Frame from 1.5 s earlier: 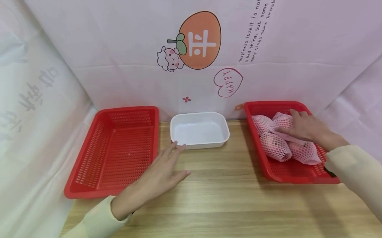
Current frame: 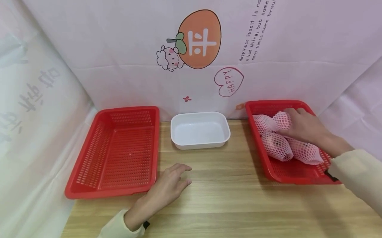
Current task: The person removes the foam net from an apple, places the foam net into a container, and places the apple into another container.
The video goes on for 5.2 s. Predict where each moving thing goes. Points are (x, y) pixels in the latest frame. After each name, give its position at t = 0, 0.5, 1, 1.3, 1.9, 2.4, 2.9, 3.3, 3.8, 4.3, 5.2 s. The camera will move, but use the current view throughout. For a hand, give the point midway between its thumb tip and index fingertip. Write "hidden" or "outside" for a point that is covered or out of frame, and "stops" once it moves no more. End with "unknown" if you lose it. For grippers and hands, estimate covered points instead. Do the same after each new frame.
red apple: (286, 124) (270, 123) (247, 133) (229, 148) (211, 170) (207, 177) (207, 180) (206, 180) (207, 178) (206, 178) (206, 174)
white foam net: (285, 123) (268, 122) (245, 133) (228, 148) (210, 170) (205, 177) (205, 180) (204, 180) (206, 178) (206, 178) (205, 175)
right hand: (283, 122) (266, 122) (242, 133) (228, 146) (210, 168) (203, 177) (203, 181) (202, 182) (208, 177) stops

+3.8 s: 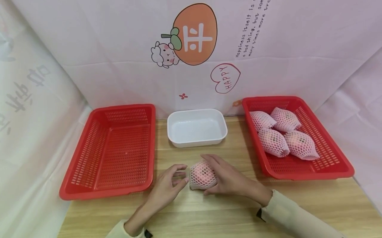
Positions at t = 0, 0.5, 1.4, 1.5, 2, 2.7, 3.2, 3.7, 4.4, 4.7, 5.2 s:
red apple: (204, 176) (204, 176) (204, 172) (203, 172) (202, 174) (200, 174) (196, 175) (195, 176) (193, 176) (191, 175) (186, 176)
white foam net: (204, 176) (203, 176) (203, 173) (202, 173) (201, 174) (199, 175) (197, 175) stops
right hand: (206, 174) (206, 175) (205, 172) (204, 172) (203, 174) (201, 174) (199, 173) (198, 175) (199, 177) (202, 175) (208, 175)

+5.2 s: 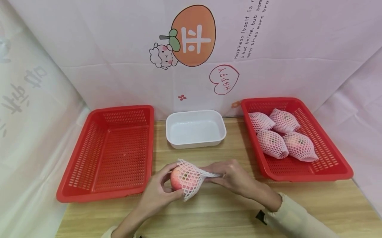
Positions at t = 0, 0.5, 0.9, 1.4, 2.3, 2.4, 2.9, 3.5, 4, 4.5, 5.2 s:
red apple: (184, 178) (178, 177) (170, 175) (160, 171) (118, 133) (114, 129) (107, 121) (111, 124) (111, 129) stops
white foam net: (193, 178) (197, 173) (205, 162) (212, 140) (207, 114) (206, 114) (203, 117) (202, 122) (201, 124) (199, 123) (203, 124)
left hand: (188, 177) (185, 175) (175, 174) (165, 169) (122, 130) (119, 125) (111, 115) (119, 118) (115, 125) (114, 125) (117, 129)
right hand: (206, 177) (214, 170) (219, 161) (224, 139) (217, 113) (216, 112) (213, 112) (211, 116) stops

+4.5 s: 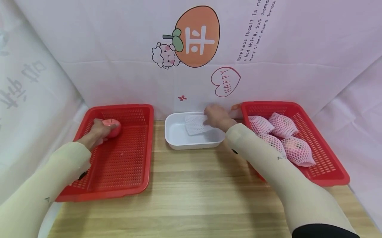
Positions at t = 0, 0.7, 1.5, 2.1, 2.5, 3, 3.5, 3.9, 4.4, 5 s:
left hand: (112, 123) (115, 128) (112, 124) (109, 120) (108, 117) (109, 115) (115, 114) (127, 117) (144, 124) (161, 137)
right hand: (208, 119) (210, 119) (211, 117) (219, 113) (226, 111) (238, 112) (250, 117) (263, 123) (271, 131) (270, 143)

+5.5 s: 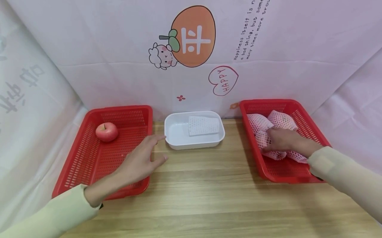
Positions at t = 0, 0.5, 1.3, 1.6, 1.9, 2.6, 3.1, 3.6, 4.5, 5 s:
red apple: (270, 145) (269, 144) (270, 140) (271, 137) (272, 132) (267, 127) (254, 128) (229, 140) (205, 167) (201, 175)
white foam net: (269, 145) (268, 145) (268, 140) (270, 136) (271, 132) (266, 127) (252, 128) (227, 140) (203, 167) (200, 175)
left hand: (170, 147) (177, 156) (180, 160) (182, 162) (185, 165) (191, 173) (193, 174) (192, 174) (188, 175) (186, 177)
right hand: (268, 145) (266, 143) (268, 138) (270, 135) (272, 132) (269, 127) (252, 129) (228, 140) (205, 168) (203, 176)

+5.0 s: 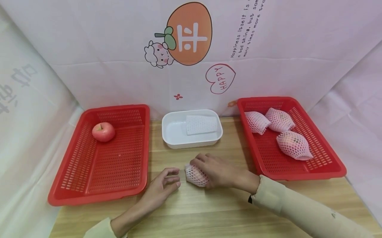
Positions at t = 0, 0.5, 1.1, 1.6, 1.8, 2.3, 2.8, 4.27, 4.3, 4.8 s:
red apple: (199, 174) (198, 174) (199, 174) (200, 174) (199, 174) (200, 173) (201, 172) (199, 179) (198, 179) (195, 181)
white foam net: (198, 175) (197, 175) (198, 174) (199, 173) (198, 174) (199, 173) (200, 172) (197, 179) (197, 179) (193, 183)
left hand: (184, 176) (184, 176) (185, 175) (186, 174) (185, 174) (185, 174) (185, 173) (191, 175) (191, 176) (193, 180)
right hand: (202, 175) (199, 175) (202, 172) (204, 173) (203, 174) (203, 173) (203, 171) (200, 178) (200, 178) (196, 183)

